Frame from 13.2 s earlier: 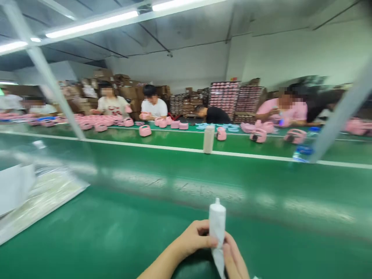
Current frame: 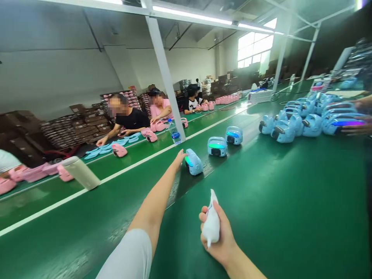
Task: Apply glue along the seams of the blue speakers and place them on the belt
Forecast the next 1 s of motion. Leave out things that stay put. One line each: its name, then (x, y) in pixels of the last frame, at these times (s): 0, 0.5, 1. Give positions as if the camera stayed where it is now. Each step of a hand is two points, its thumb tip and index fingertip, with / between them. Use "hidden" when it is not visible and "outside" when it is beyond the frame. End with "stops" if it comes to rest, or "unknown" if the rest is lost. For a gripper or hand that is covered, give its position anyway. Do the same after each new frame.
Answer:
white glue tube: (212, 223) (214, 202) outside
blue speaker: hidden (190, 173) (85, 277)
right hand: (210, 197)/(204, 210) (215, 195)/(210, 194) outside

